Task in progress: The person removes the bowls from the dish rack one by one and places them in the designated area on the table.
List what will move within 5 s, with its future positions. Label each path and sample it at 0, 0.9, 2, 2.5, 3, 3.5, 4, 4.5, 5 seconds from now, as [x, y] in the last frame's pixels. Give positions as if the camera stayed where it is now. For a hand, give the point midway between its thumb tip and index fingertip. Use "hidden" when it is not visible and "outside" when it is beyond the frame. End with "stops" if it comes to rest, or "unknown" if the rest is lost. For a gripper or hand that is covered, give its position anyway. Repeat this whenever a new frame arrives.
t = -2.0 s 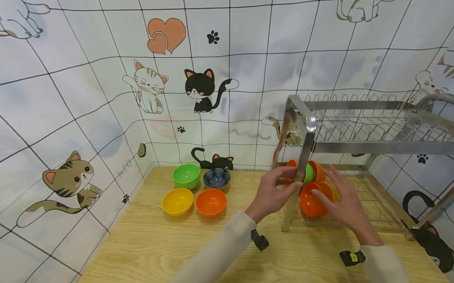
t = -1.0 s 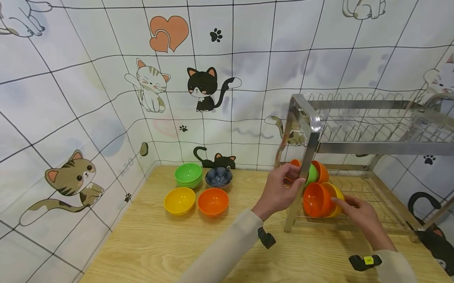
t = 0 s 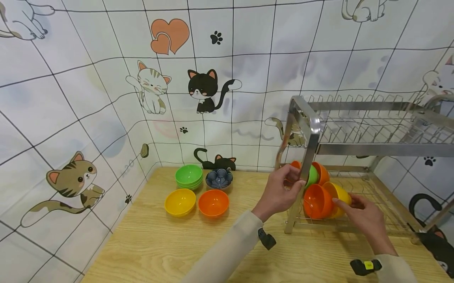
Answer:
yellow plastic bowl: [338, 199] [348, 186] hidden hidden [298, 211] [285, 212] [279, 212] [261, 204] [228, 189]
left hand: [307, 180] [306, 180] [305, 180] [296, 187] [288, 216] [284, 238] [274, 236] [259, 227] [230, 208]
right hand: [348, 197] [364, 185] unknown

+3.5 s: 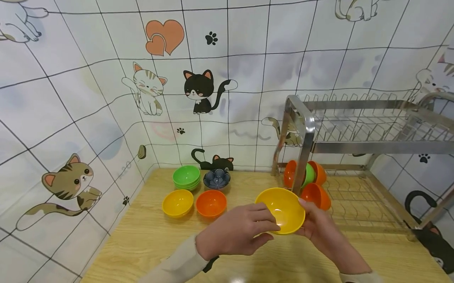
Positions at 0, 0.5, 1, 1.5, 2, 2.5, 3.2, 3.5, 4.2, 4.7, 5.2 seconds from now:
yellow plastic bowl: [280, 211] [274, 211] [256, 204] [224, 189] [192, 185] [179, 190] [175, 198] [177, 199] stops
left hand: [280, 236] [270, 235] [256, 226] [227, 208] [199, 201] [185, 204] [181, 212] [183, 214] [184, 214] [188, 209] [197, 199]
right hand: [295, 200] [290, 202] [283, 202] [295, 198] [304, 179] stops

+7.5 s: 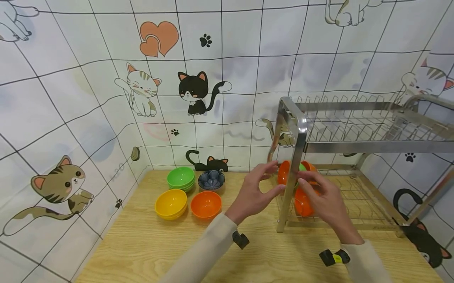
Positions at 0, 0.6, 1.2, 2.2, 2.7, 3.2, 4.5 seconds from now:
orange plastic bowl: [304, 203] [304, 203] [304, 203] [303, 198] [304, 199] [307, 199] [313, 198]
left hand: [285, 175] [297, 166] stops
right hand: [301, 179] [322, 180] [335, 189] [321, 196] stops

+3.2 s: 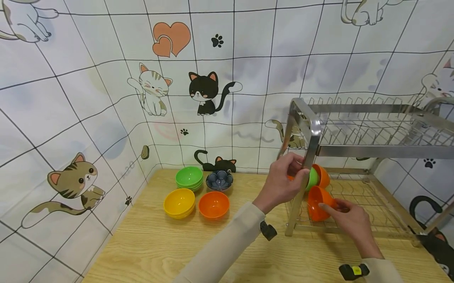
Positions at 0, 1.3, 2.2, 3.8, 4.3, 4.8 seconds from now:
orange plastic bowl: [321, 204] [328, 202] [326, 193] hidden hidden hidden
left hand: [311, 167] [310, 168] [310, 170] [291, 180] [280, 204] [276, 227]
right hand: [333, 202] [336, 201] [343, 193] unknown

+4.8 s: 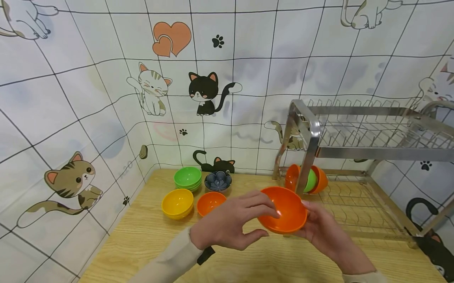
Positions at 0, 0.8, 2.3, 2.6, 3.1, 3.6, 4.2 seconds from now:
orange plastic bowl: hidden [277, 211] [226, 184] [219, 186] [214, 192] [214, 201] [214, 204]
left hand: [276, 227] [270, 233] [230, 200] [223, 201] [218, 208] [217, 216] [219, 219]

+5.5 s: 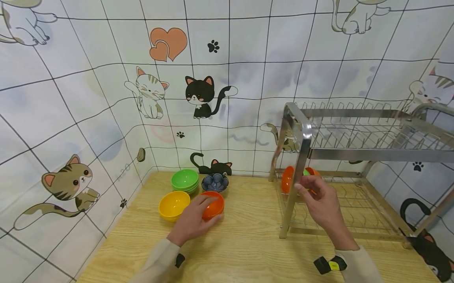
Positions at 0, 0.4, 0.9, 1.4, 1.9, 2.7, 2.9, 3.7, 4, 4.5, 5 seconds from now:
left hand: [223, 208] [233, 202] [255, 190] [277, 187] [297, 179] [303, 174] [302, 173] [301, 176] stops
right hand: [300, 183] [300, 183] [300, 184] [302, 186] [309, 185] [319, 175] [320, 174] [323, 182] [323, 182] stops

